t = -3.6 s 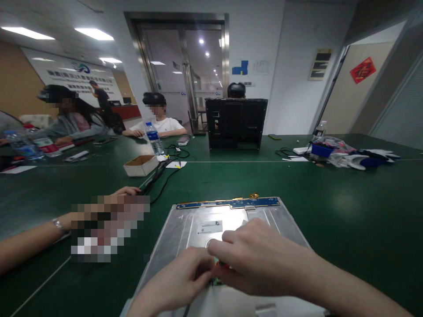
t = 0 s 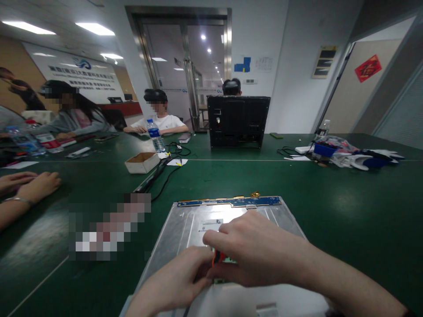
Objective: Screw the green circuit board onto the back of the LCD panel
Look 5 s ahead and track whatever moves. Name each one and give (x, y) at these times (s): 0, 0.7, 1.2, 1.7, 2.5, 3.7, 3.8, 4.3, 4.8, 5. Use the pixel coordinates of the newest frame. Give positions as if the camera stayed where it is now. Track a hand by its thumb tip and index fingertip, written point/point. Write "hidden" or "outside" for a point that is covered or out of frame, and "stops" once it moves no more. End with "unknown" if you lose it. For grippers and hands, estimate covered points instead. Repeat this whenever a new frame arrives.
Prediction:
right hand: (213, 274)/(217, 254) (219, 268)/(219, 257) (216, 274)/(218, 257) (216, 269)/(219, 254) (213, 271)/(217, 253) (215, 272)/(218, 254) (217, 264)/(219, 253) (219, 266)/(217, 254) (218, 264)/(216, 252) (218, 260)/(217, 249)

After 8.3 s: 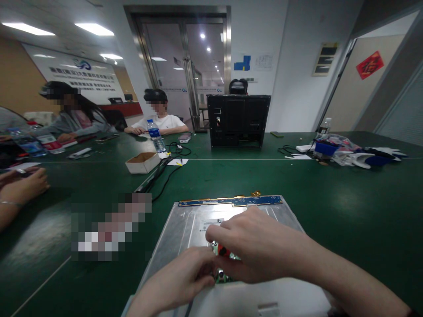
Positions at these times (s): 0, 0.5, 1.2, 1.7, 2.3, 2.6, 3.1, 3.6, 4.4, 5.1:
red and black screwdriver: (223, 252) (223, 253) (223, 251) (223, 254) (220, 256) (221, 257) (221, 255) (222, 253) (233, 230) (285, 200)
left hand: (207, 282)/(219, 278) (209, 282)/(217, 278) (209, 278)/(217, 277) (210, 280)/(218, 278) (213, 279)/(217, 282) (212, 279)/(216, 282) (210, 281)/(217, 279) (208, 281)/(215, 278) (203, 283)/(208, 276) (215, 223)/(218, 219)
right hand: (217, 260)/(219, 251) (220, 261)/(220, 252) (220, 257)/(220, 249) (220, 260)/(220, 251) (220, 267)/(218, 258) (219, 264)/(218, 255) (218, 261)/(217, 251) (219, 260)/(218, 252) (229, 236)/(226, 227) (280, 200)/(281, 198)

